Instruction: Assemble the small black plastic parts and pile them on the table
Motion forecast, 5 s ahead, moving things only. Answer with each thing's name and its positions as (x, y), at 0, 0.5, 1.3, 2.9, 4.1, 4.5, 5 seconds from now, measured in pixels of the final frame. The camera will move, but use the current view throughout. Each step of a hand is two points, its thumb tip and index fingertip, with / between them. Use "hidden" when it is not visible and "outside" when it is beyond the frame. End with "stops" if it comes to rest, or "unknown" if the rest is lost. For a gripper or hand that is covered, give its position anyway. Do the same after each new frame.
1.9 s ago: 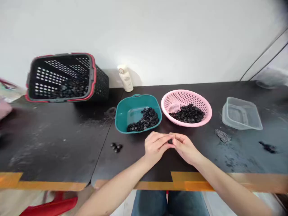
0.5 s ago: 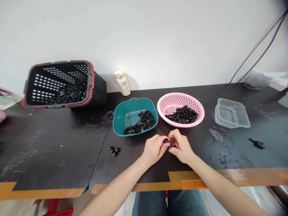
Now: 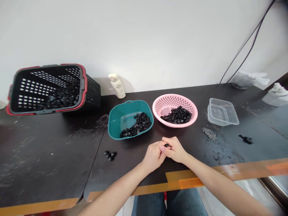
black plastic wheel assembly: (167, 145) hidden hidden hidden (112, 162) stops
small black plastic disc: hidden hidden hidden hidden (169, 144) (166, 139) (160, 136)
thin metal pin: hidden hidden hidden hidden hidden (190, 128) (163, 134)
left hand: (168, 148)/(169, 149) (160, 140)/(160, 154) (126, 167)/(125, 172) (142, 107)/(137, 109) (171, 147)/(173, 143) (167, 143)/(167, 136) (160, 138)/(160, 136)
right hand: (159, 148)/(170, 149) (163, 141)/(159, 139) (163, 142)/(162, 143) (211, 140)/(210, 137) (213, 134)/(213, 135) (193, 131)/(190, 126) (169, 133)/(170, 133)

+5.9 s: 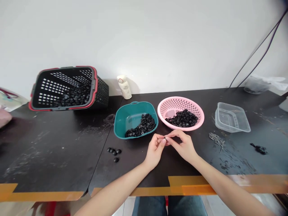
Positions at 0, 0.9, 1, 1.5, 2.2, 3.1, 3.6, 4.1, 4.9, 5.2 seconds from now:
small black plastic disc: (164, 138) (166, 141) (166, 140) (157, 137) (162, 137) (163, 137) (164, 137) (163, 139) stops
thin metal pin: (165, 138) (168, 139) (168, 139) (159, 136) hidden hidden hidden hidden hidden hidden
left hand: (165, 140)/(164, 139) (166, 141)/(168, 139) (166, 140)/(169, 140) (157, 141)/(155, 135) (161, 142)/(162, 136) (163, 141)/(163, 137) (164, 141)/(163, 138) (165, 142)/(162, 140) (164, 143)/(166, 136) (166, 144)/(165, 138)
right hand: (168, 139)/(168, 137) (165, 120)/(166, 120) (165, 117)/(166, 119) (166, 141)/(165, 133) (169, 136)/(170, 132) (168, 139)/(172, 137) (167, 140)/(172, 137) (165, 143)/(168, 138) (167, 144)/(171, 137) (167, 143)/(171, 138)

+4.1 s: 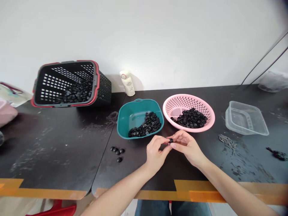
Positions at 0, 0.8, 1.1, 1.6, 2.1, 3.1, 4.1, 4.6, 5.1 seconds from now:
small black plastic disc: (171, 141) (173, 143) (173, 142) (172, 143) (170, 141) (172, 143) (170, 145) (171, 142) (174, 150)
small black plastic housing: (171, 140) (174, 143) (173, 142) (173, 143) (171, 141) (173, 143) (171, 145) (173, 148) (175, 150)
left hand: (172, 144)/(169, 142) (172, 146)/(174, 138) (174, 147)/(173, 141) (172, 146)/(174, 136) (171, 145)/(171, 138) (172, 146)/(173, 139) (180, 153)/(175, 139) (172, 146)/(174, 138) (178, 154)/(178, 150)
right hand: (172, 146)/(175, 139) (175, 147)/(178, 139) (175, 146)/(179, 140) (175, 146)/(177, 143) (174, 144)/(173, 139) (176, 145)/(179, 144) (174, 148)/(180, 144) (177, 141)/(175, 134) (172, 164)/(167, 142)

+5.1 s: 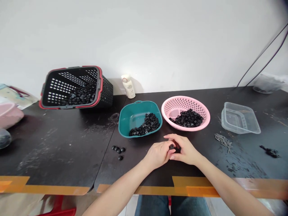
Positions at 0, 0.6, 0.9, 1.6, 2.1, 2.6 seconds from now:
left hand: (174, 151)/(175, 147) (174, 152)/(174, 150) (175, 151)/(175, 148) (169, 149)/(174, 141) (169, 139)/(167, 156) (171, 139)/(163, 152)
right hand: (169, 159)/(165, 139) (167, 155)/(166, 148) (168, 156)/(164, 141) (172, 152)/(170, 137) (169, 150)/(169, 146) (174, 147)/(169, 143)

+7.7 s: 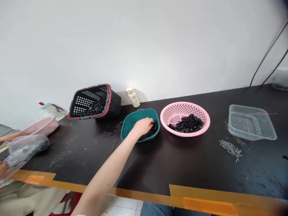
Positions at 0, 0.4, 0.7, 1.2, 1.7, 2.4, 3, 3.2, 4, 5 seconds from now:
small black plastic disc: hidden hidden hidden hidden (175, 151) (170, 145) (170, 145) (171, 146) (168, 143) (160, 142)
small black plastic housing: hidden hidden hidden hidden hidden hidden hidden hidden (183, 118) (163, 142)
left hand: (151, 125)/(153, 125) (151, 127)/(153, 126) (152, 125)/(154, 125) (153, 123)/(153, 122) (178, 155)/(177, 152) (172, 147)/(170, 144) (172, 148)/(173, 145) (172, 149)/(174, 145) (169, 144)/(171, 141) (159, 146)/(159, 141)

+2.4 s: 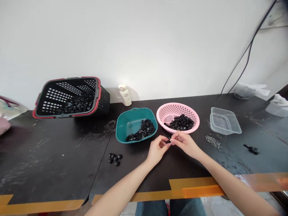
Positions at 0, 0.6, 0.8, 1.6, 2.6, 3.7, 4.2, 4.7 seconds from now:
small black plastic disc: (168, 142) (168, 142) (170, 143) (168, 140) (161, 139) (166, 138) stops
small black plastic housing: hidden hidden hidden (180, 117) (165, 139) (168, 138) stops
left hand: (170, 144)/(168, 141) (171, 145)/(170, 142) (171, 145)/(172, 142) (170, 141)/(169, 138) (161, 143)/(161, 139) (166, 143)/(165, 139) stops
right hand: (171, 140)/(172, 141) (174, 143)/(175, 142) (174, 143)/(176, 143) (181, 119)/(180, 120) (168, 140)/(164, 134) (170, 141)/(173, 136) (170, 141)/(173, 137) (169, 142)/(170, 137)

